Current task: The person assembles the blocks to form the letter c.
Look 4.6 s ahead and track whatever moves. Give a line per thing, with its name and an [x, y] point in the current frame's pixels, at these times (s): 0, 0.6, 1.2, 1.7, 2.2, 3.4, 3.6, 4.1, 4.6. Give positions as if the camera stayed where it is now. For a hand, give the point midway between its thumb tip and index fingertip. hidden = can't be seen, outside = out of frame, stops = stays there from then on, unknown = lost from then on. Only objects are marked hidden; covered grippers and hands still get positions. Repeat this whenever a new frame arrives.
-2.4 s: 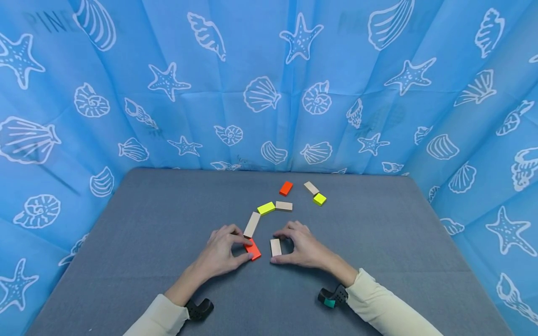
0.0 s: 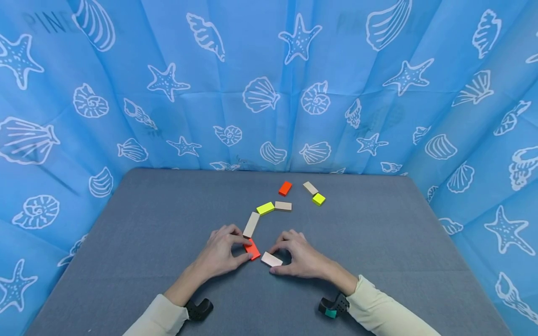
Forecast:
right hand: [275, 263] [272, 266] [268, 267] [268, 266] [282, 239] [295, 189] stops

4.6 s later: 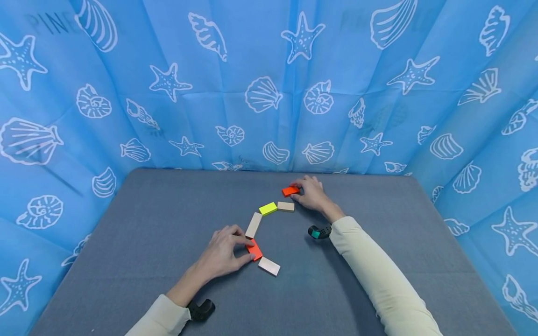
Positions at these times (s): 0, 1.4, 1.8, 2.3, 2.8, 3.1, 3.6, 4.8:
orange rectangular block: [291, 191] [295, 213] [293, 230] [292, 236] [291, 241] [292, 252] [291, 262] [292, 270]
left hand: [259, 252] [259, 252] [260, 253] [275, 263] [277, 267] stops
right hand: [296, 191] [300, 215] [298, 233] [297, 238] [296, 243] [296, 254] [296, 265] [296, 272]

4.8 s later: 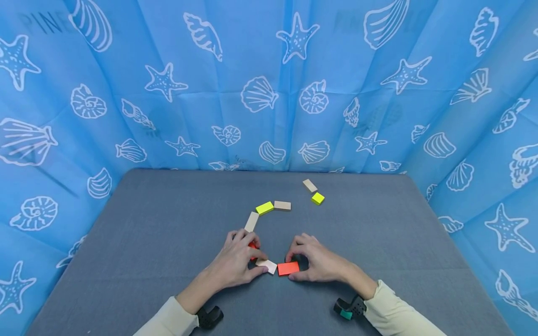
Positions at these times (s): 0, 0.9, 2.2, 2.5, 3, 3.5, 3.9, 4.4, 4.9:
left hand: [274, 266] [274, 266] [277, 265] [288, 267] [296, 274] [295, 273] [295, 272] [291, 235] [289, 207]
right hand: [293, 271] [292, 273] [300, 239] [304, 231] [309, 218] [312, 202] [313, 193] [315, 192] [318, 191]

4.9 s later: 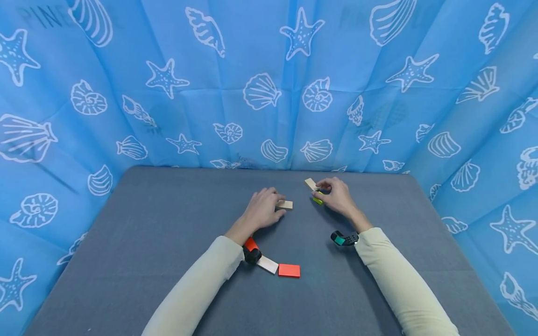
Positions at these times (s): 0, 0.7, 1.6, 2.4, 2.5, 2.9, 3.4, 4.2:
plain wooden block: [312, 184] [312, 185] [311, 184] [303, 200] [302, 201] stops
right hand: [320, 190] [319, 187] [316, 184] [307, 201] [307, 202] [305, 203] stops

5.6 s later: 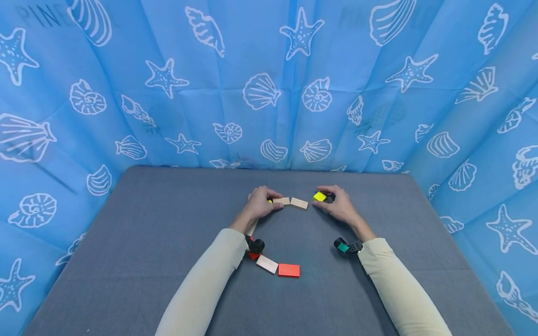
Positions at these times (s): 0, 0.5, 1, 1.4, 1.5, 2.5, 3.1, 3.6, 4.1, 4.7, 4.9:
small yellow square block: [319, 197] [320, 198] [319, 198] [320, 199] [320, 199] [320, 199] [319, 200] [319, 199] [321, 203] [315, 234] [313, 246]
left hand: [288, 201] [288, 201] [288, 201] [288, 201] [288, 200] [303, 252] [299, 273] stops
right hand: [321, 196] [323, 197] [324, 198] [324, 199] [324, 199] [325, 199] [324, 200] [324, 200] [326, 204] [320, 235] [317, 246]

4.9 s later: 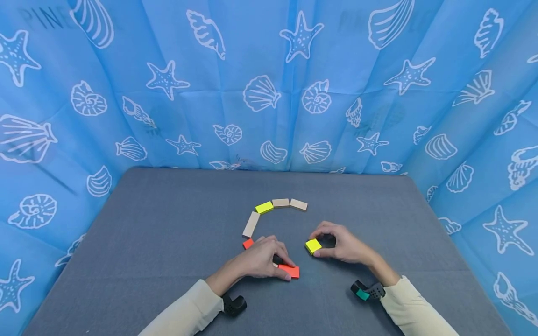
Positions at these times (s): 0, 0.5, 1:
small yellow square block: [313, 246] [311, 261] hidden
right hand: [316, 247] [312, 264] unknown

